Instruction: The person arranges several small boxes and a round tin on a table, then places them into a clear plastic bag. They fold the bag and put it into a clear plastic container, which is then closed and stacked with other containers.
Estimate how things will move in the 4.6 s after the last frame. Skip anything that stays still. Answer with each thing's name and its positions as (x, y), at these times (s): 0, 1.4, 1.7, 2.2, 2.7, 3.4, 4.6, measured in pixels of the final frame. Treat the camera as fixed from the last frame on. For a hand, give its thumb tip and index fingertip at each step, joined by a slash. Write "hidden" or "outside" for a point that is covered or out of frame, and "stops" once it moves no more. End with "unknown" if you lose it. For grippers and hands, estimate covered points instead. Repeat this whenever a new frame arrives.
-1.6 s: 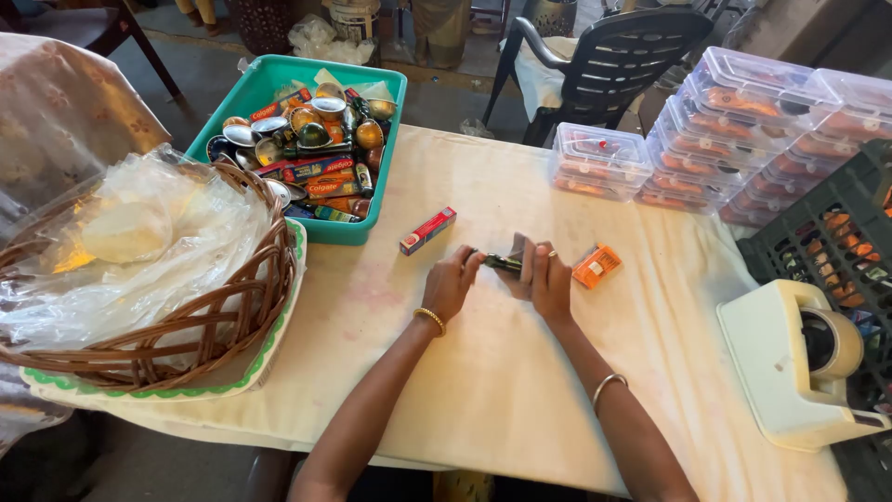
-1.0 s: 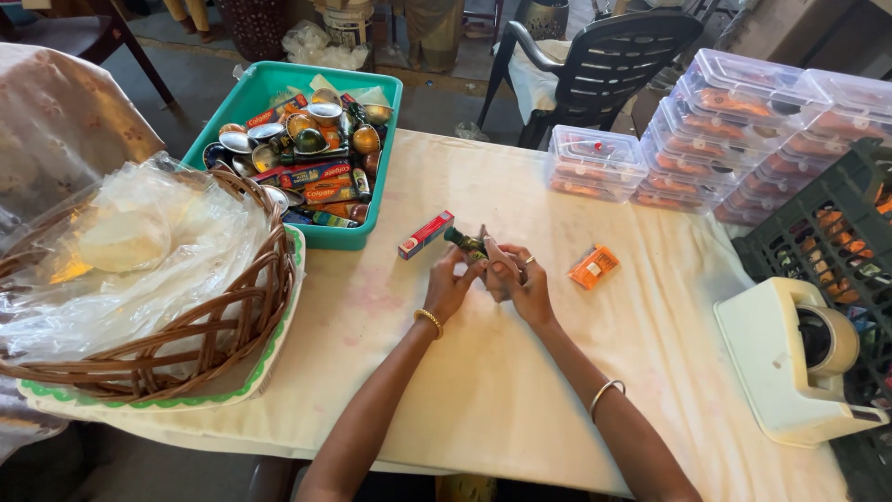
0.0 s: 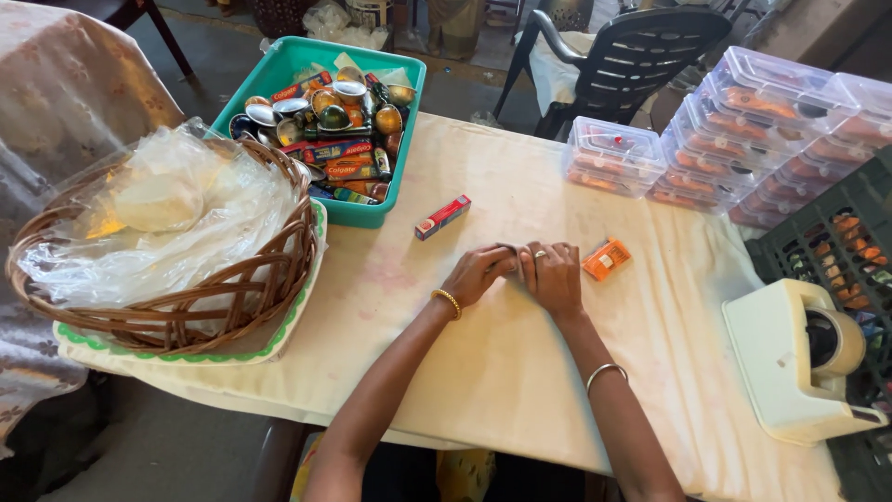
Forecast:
small dark green bottle: hidden (496, 261) (506, 258) (509, 262) (513, 260) (519, 264) (542, 268)
brown wiping cloth: (519, 259) (523, 250) (528, 256) (529, 255) (538, 254) (521, 267) (556, 250)
left hand: (512, 262)/(515, 256) (509, 273)/(493, 243) (500, 272)/(503, 243) (502, 279)/(506, 226) (504, 274)/(503, 224) (502, 252)/(509, 249) (523, 280)/(521, 265)
right hand: (523, 251)/(528, 252) (509, 271)/(508, 246) (532, 259)/(533, 237) (536, 258)/(535, 241) (547, 255)/(547, 245) (543, 254)/(540, 257) (586, 243)/(573, 248)

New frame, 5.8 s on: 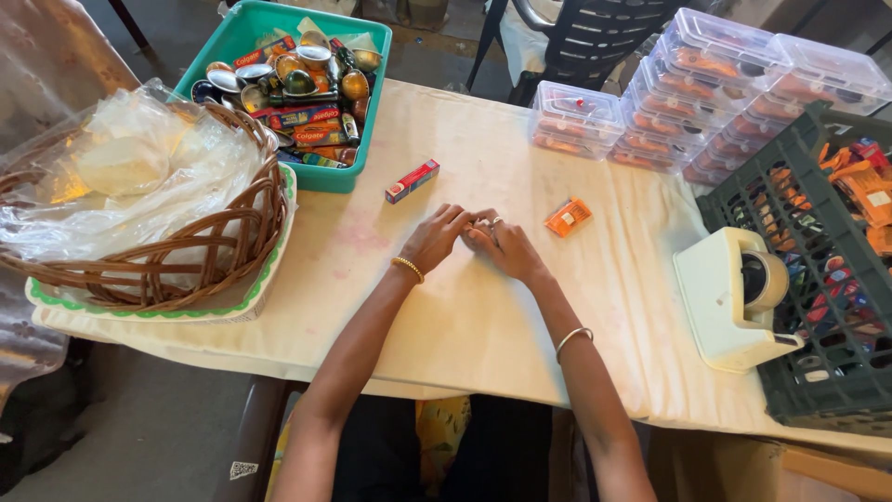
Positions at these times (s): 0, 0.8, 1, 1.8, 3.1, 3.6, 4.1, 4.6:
small dark green bottle: hidden (479, 207) (475, 206) hidden (495, 232) (471, 223) (480, 232) (438, 180)
brown wiping cloth: (479, 230) (494, 228) (496, 226) (495, 213) (512, 224) (485, 219) (489, 227) (556, 210)
orange soap packet: (567, 218) (567, 218) (567, 218) (567, 218) (567, 218) (567, 218) (567, 218) (535, 218)
left hand: (460, 228)/(471, 218) (482, 227)/(464, 202) (483, 229)/(479, 217) (461, 221)/(467, 228) (487, 245)/(480, 227) (471, 229)/(462, 217) (470, 218)/(456, 223) (422, 199)/(423, 185)
right hand: (472, 229)/(475, 219) (488, 221)/(492, 200) (489, 222)/(491, 206) (466, 240)/(462, 209) (516, 210)/(519, 220) (485, 230)/(476, 213) (493, 228)/(485, 215) (533, 222)/(562, 200)

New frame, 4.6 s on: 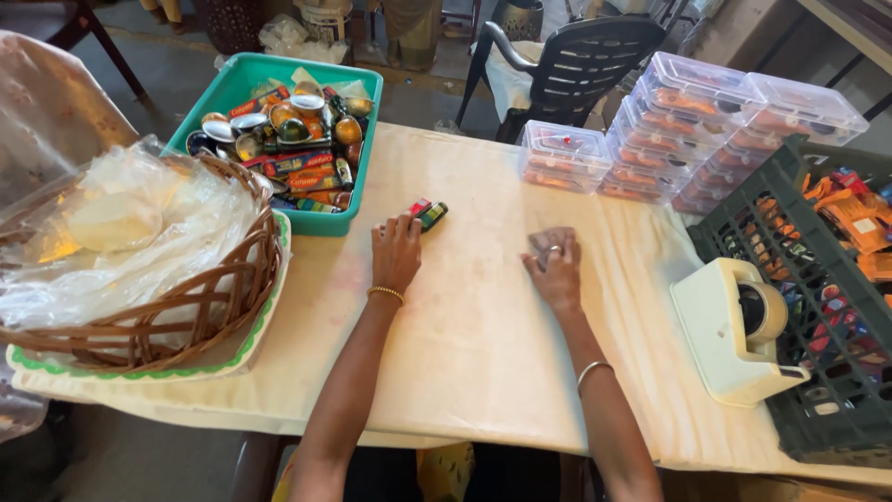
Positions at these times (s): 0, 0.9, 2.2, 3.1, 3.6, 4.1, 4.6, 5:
brown wiping cloth: (549, 243) (482, 235) (494, 235) (466, 246) (465, 242) (472, 246) (483, 251) (484, 251)
orange soap packet: (529, 255) (470, 259) (477, 256) (486, 239) (481, 237) (470, 248) (460, 260) (457, 252)
left hand: (415, 236)/(416, 222) (434, 231)/(479, 238) (429, 231)/(483, 241) (423, 227)/(471, 233) (422, 229)/(469, 232) (428, 230)/(475, 232) (478, 260)/(483, 252) (479, 256)/(461, 237)
right hand: (527, 255)/(554, 232) (488, 246)/(490, 222) (495, 248)/(499, 222) (455, 279)/(450, 252) (450, 288)/(447, 248) (459, 277)/(460, 242) (479, 257)/(479, 229) (482, 246)/(485, 242)

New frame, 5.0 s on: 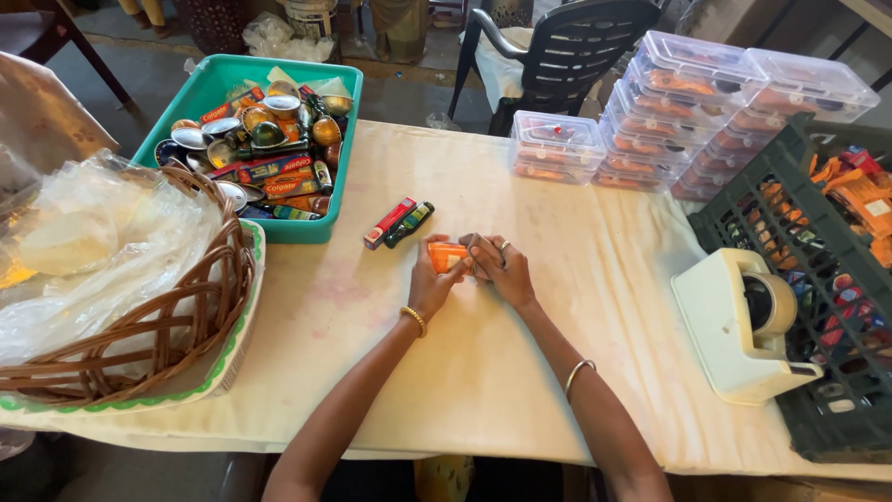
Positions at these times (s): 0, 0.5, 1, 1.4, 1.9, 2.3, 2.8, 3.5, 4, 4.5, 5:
brown wiping cloth: (477, 254) (472, 258) (473, 250) (465, 252) (465, 251) (475, 243) (460, 264) (463, 240) (470, 247) (456, 248) (484, 243)
orange soap packet: (447, 257) (443, 243) (486, 245) (477, 252) (467, 260) (459, 266) (455, 267) (449, 267) (457, 269) (448, 268) (471, 264)
left hand: (471, 259)/(452, 239) (459, 245)/(446, 229) (424, 236)/(469, 232) (428, 237)/(478, 236) (431, 238)/(478, 239) (433, 239)/(482, 242) (465, 253)/(493, 263) (414, 233)/(468, 241) (424, 244)/(469, 248) (423, 230)/(462, 234) (479, 255)/(485, 251)
right hand: (474, 248)/(478, 243) (468, 256)/(471, 243) (448, 286)/(446, 247) (458, 273)/(459, 236) (469, 265)/(474, 230) (475, 259)/(477, 226) (470, 265)/(478, 263) (470, 255)/(471, 224) (470, 260)/(465, 228) (460, 264)/(455, 235) (497, 237)/(495, 239)

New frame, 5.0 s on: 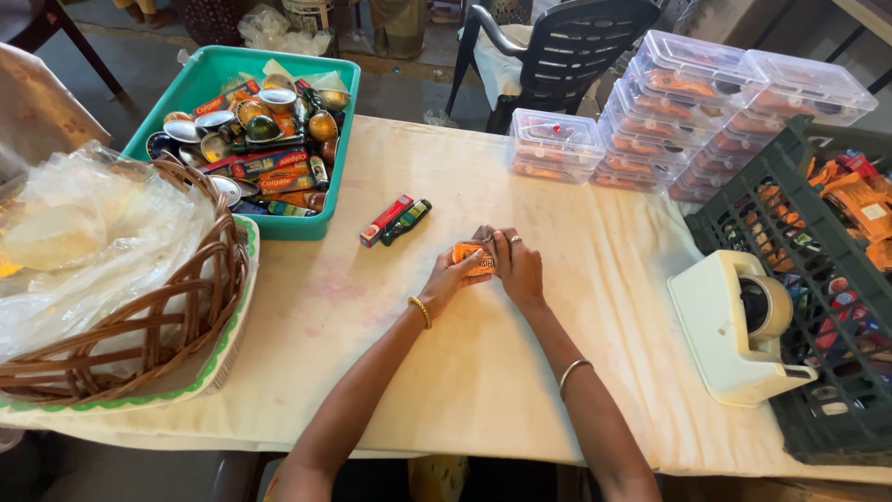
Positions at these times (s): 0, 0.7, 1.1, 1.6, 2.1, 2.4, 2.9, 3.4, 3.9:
brown wiping cloth: (485, 238) (507, 244) (509, 243) (501, 246) (509, 238) (495, 234) (501, 235) (466, 240) (507, 245)
orange soap packet: (472, 259) (453, 257) (403, 238) (415, 238) stops
round dark blue tin: hidden hidden hidden hidden (353, 149) (469, 245) hidden hidden hidden
left hand: (480, 251)/(486, 246) (458, 256)/(447, 245) (392, 230)/(383, 213) (239, 172)/(201, 135) (360, 136)/(354, 130) (452, 227)/(471, 231) (514, 275)/(506, 228) (445, 236)/(480, 232) (514, 279)/(502, 233)
right hand: (499, 233)/(496, 235) (520, 228)/(520, 230) (517, 228)/(522, 235) (505, 233)/(509, 233) (519, 227)/(523, 223) (494, 248)/(498, 219) (517, 240)/(507, 220) (466, 269)/(459, 234) (509, 244)/(503, 227)

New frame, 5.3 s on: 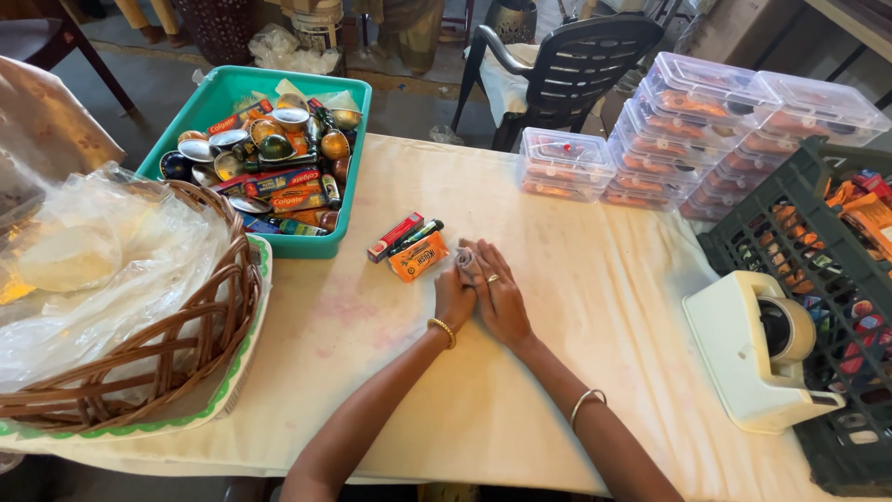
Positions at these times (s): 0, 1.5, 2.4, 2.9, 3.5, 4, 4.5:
brown wiping cloth: (466, 261) (483, 262) (498, 263) (497, 262) (499, 265) (503, 265) (479, 267)
left hand: (478, 274)/(473, 270) (484, 277)/(484, 262) (499, 290)/(501, 268) (488, 266)/(495, 259) (492, 274)/(488, 254) (495, 277)/(489, 254) (475, 260)/(484, 252)
right hand: (480, 273)/(476, 247) (483, 275)/(485, 245) (511, 258)/(493, 245) (513, 254)/(493, 251) (515, 254)/(499, 253) (518, 256)/(505, 256) (488, 272)/(488, 237)

